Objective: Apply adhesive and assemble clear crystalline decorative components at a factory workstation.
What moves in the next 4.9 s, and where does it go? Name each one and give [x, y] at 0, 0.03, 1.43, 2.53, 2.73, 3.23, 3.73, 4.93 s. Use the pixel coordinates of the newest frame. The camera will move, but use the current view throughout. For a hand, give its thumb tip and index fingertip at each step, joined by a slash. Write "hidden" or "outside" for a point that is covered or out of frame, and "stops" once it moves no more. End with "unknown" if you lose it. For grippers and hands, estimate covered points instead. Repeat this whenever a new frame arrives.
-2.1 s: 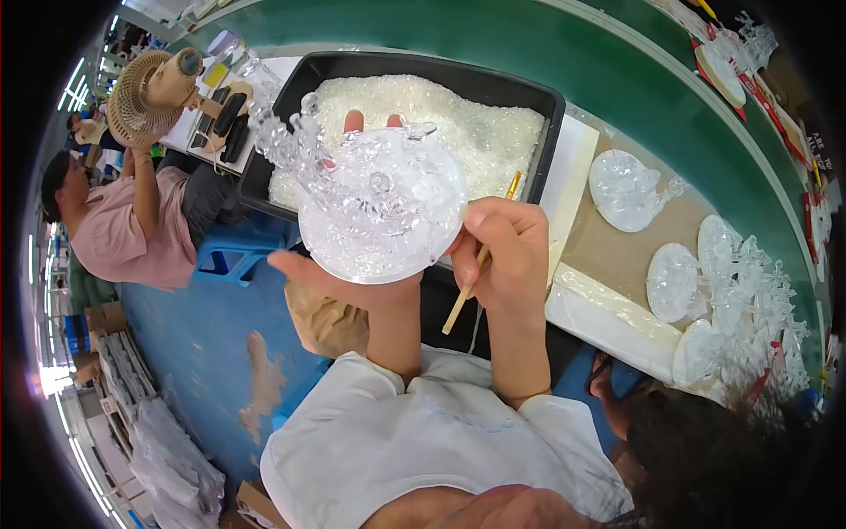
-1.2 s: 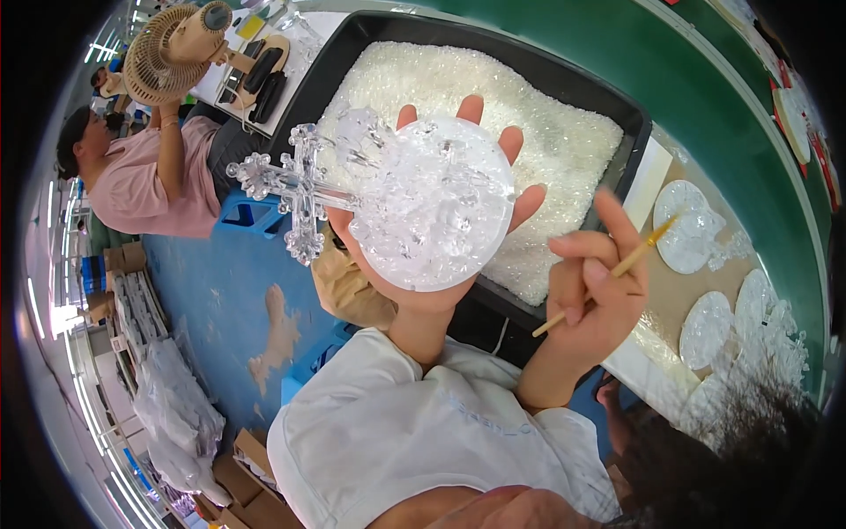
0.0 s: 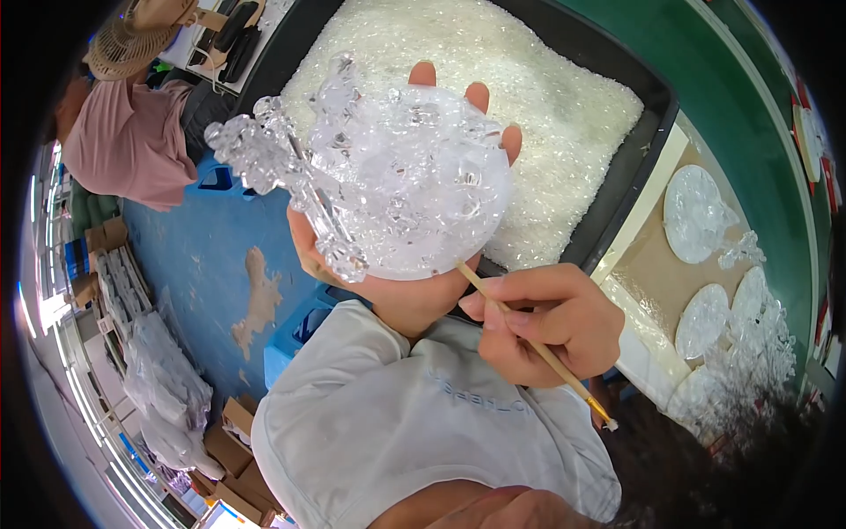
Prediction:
clear cross ornament on round base: [407, 183] [408, 183] [423, 181] [428, 177] [429, 178] [430, 179] [437, 182] [439, 196]
wooden-handled paintbrush: [537, 344] [535, 343] [560, 334] [573, 322] [574, 331] [570, 330] [576, 312] [590, 318]
left hand: [293, 198]/[373, 71] [292, 199]/[371, 72] [293, 187]/[395, 66] [302, 167]/[410, 63] unknown
right hand: [485, 301]/[523, 320] [487, 297]/[525, 314] [520, 287]/[548, 312] [532, 271]/[558, 297] [529, 283]/[560, 304] [528, 281]/[555, 303] [543, 251]/[566, 279] [566, 263]/[587, 277]

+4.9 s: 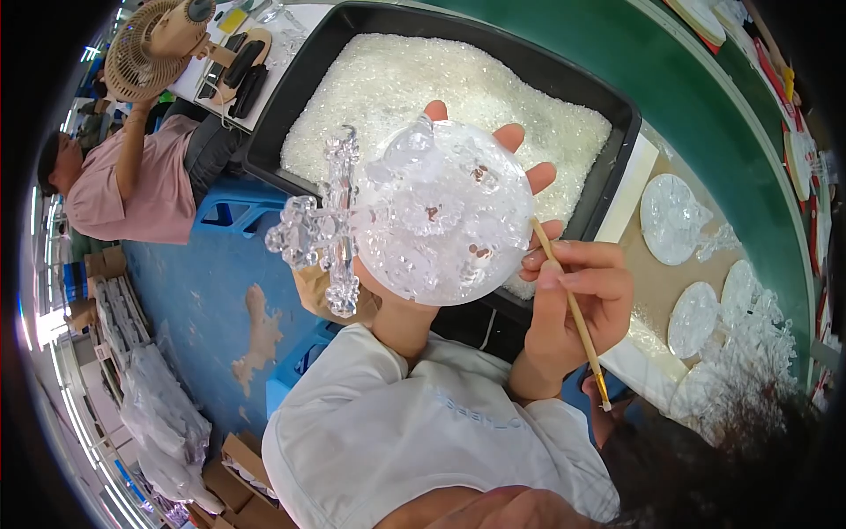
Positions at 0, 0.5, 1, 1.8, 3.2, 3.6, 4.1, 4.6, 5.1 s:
clear cross ornament on round base: [436, 213] [442, 214] [431, 215] [439, 222] [452, 249] [456, 257] [459, 264] stops
wooden-handled paintbrush: [575, 312] [577, 292] [582, 270] [586, 301] [598, 254] [599, 248] [609, 218] [650, 264] [637, 279]
left hand: [359, 153]/[454, 95] [326, 188]/[443, 94] [352, 171]/[434, 95] [330, 186]/[441, 101] [330, 178]/[516, 143] [348, 183]/[520, 167] [359, 174]/[527, 178] [347, 178]/[536, 167] [339, 182]/[532, 172]
right hand: [549, 266]/[569, 275] [549, 246]/[569, 258] [540, 227]/[563, 238] [561, 251]/[581, 264] [552, 224]/[575, 227] [545, 222]/[567, 224] [530, 201]/[546, 199] [574, 230]/[599, 238] [575, 240]/[601, 255]

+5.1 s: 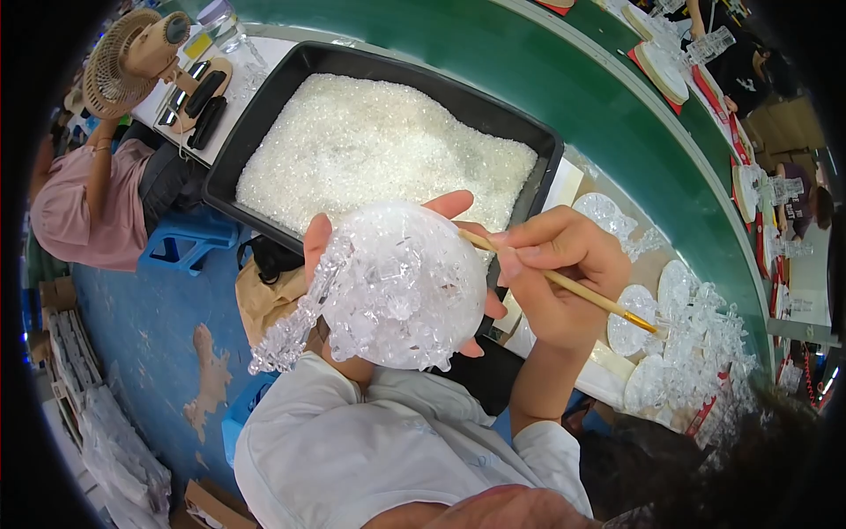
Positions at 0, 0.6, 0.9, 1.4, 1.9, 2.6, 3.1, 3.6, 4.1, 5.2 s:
clear cross ornament on round base: [400, 286] [404, 302] [401, 299] [414, 298] [403, 301] [404, 308] [402, 310] [403, 310] [403, 313] [435, 319]
wooden-handled paintbrush: [562, 280] [546, 270] [566, 285] [532, 265] [541, 278] [563, 302] [541, 298] [539, 290] [523, 268] [521, 232]
left hand: [298, 214]/[464, 201] [307, 213]/[480, 218] [304, 213]/[480, 219] [340, 219]/[452, 235] [316, 221]/[488, 241] [299, 225]/[480, 236] [306, 222]/[477, 238] [303, 221]/[475, 242] [319, 226]/[482, 255] [363, 215]/[485, 234]
right hand: [504, 254]/[527, 264] [493, 248]/[514, 252] [519, 266]/[543, 268] [479, 244]/[493, 248] [482, 256]/[500, 263] [498, 277]/[521, 286] [485, 272]/[504, 282] [475, 270]/[495, 279] [459, 260]/[471, 264] [453, 249]/[466, 243]

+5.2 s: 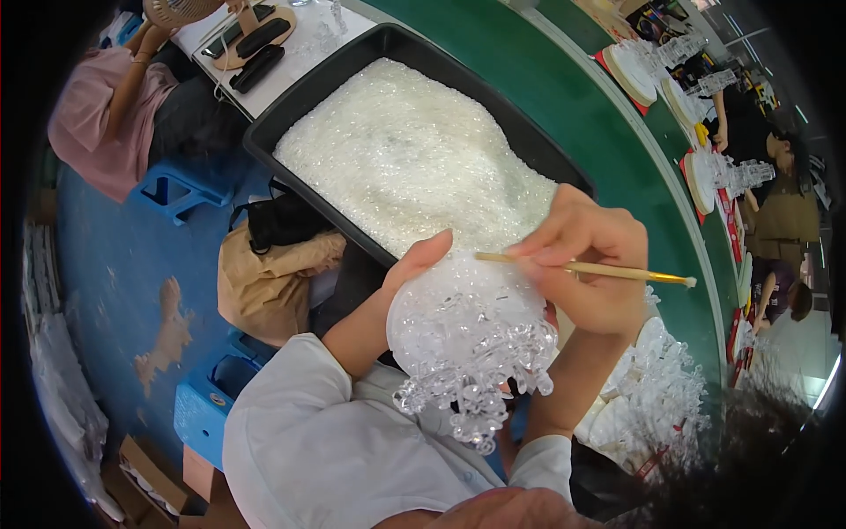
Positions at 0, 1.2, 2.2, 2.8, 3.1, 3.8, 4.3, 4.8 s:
clear cross ornament on round base: [467, 327] [471, 323] [467, 323] [471, 324] [467, 320] [462, 321] [466, 312] [473, 309]
wooden-handled paintbrush: [586, 267] [591, 269] [563, 257] [593, 260] [596, 258] [599, 270] [625, 275] [611, 290]
left hand: [425, 212]/[523, 259] [445, 218]/[529, 265] [430, 217]/[516, 256] [436, 225]/[530, 261] [433, 225]/[520, 262] [421, 230]/[528, 268] [412, 220]/[545, 274] [409, 206]/[532, 260]
right hand: [522, 268]/[540, 265] [540, 265]/[565, 264] [517, 261]/[537, 259] [535, 263]/[557, 262] [539, 260]/[561, 259] [544, 265]/[565, 273] [578, 260]/[595, 258] [559, 276]/[568, 277]

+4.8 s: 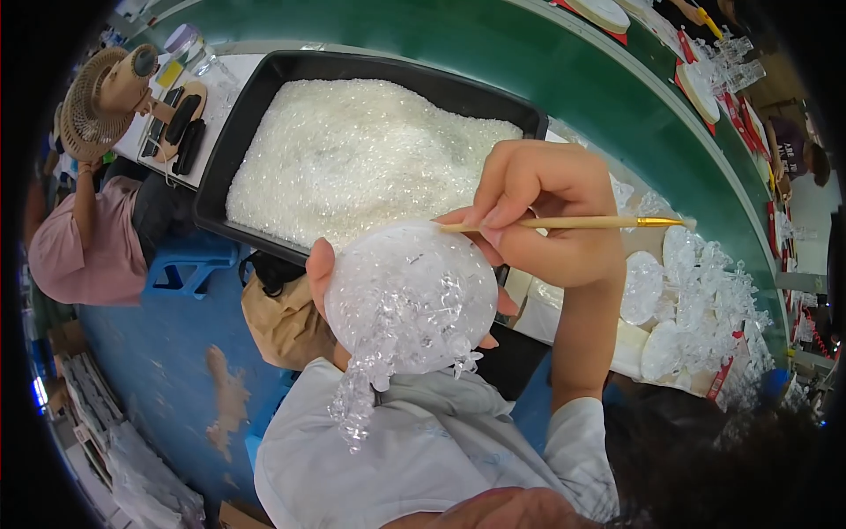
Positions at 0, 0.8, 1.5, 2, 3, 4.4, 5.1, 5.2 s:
clear cross ornament on round base: [410, 299] [399, 267] [379, 260] [362, 279] [357, 285] [344, 220] [393, 112] [415, 104]
wooden-handled paintbrush: [566, 222] [594, 225] [596, 327] [483, 395] [486, 399] [602, 352] [536, 233] [554, 221]
left hand: [295, 233]/[474, 219] [300, 223]/[429, 167] [314, 351]/[327, 158] [369, 382]/[258, 195] [352, 351]/[273, 205] [377, 332]/[211, 139] [221, 77]/outside [342, 108]/[267, 37]
right hand: [496, 229]/[502, 227] [536, 206]/[532, 195] [576, 311]/[601, 309] [436, 388]/[472, 382] [419, 390]/[441, 385] [586, 291]/[582, 267] [469, 187]/[461, 209] [486, 177]/[473, 208]

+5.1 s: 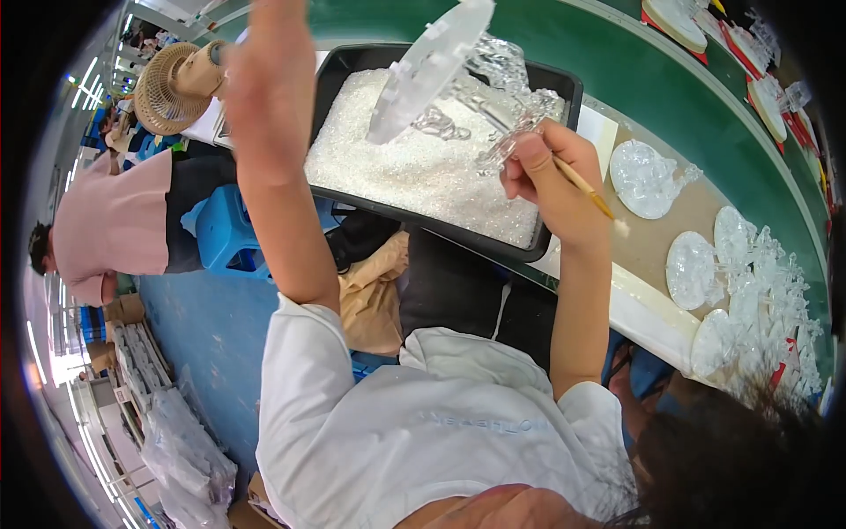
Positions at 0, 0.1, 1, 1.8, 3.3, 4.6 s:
clear cross ornament on round base: [446, 79] [463, 73] [449, 99] [492, 152] [480, 181] [502, 197]
wooden-handled paintbrush: [576, 181] [591, 170] [565, 180] [636, 222] [643, 223] [636, 257]
left hand: [318, 33]/outside [405, 78]/[338, 28] [280, 98]/[335, 16] [426, 161]/[427, 102] [384, 180]/[415, 129] [376, 182]/[458, 124]
right hand: [511, 137]/[510, 163] [526, 129]/[520, 162] [505, 132]/[505, 169] [595, 99]/[569, 135] [625, 234]/[668, 236] [599, 220]/[590, 215]

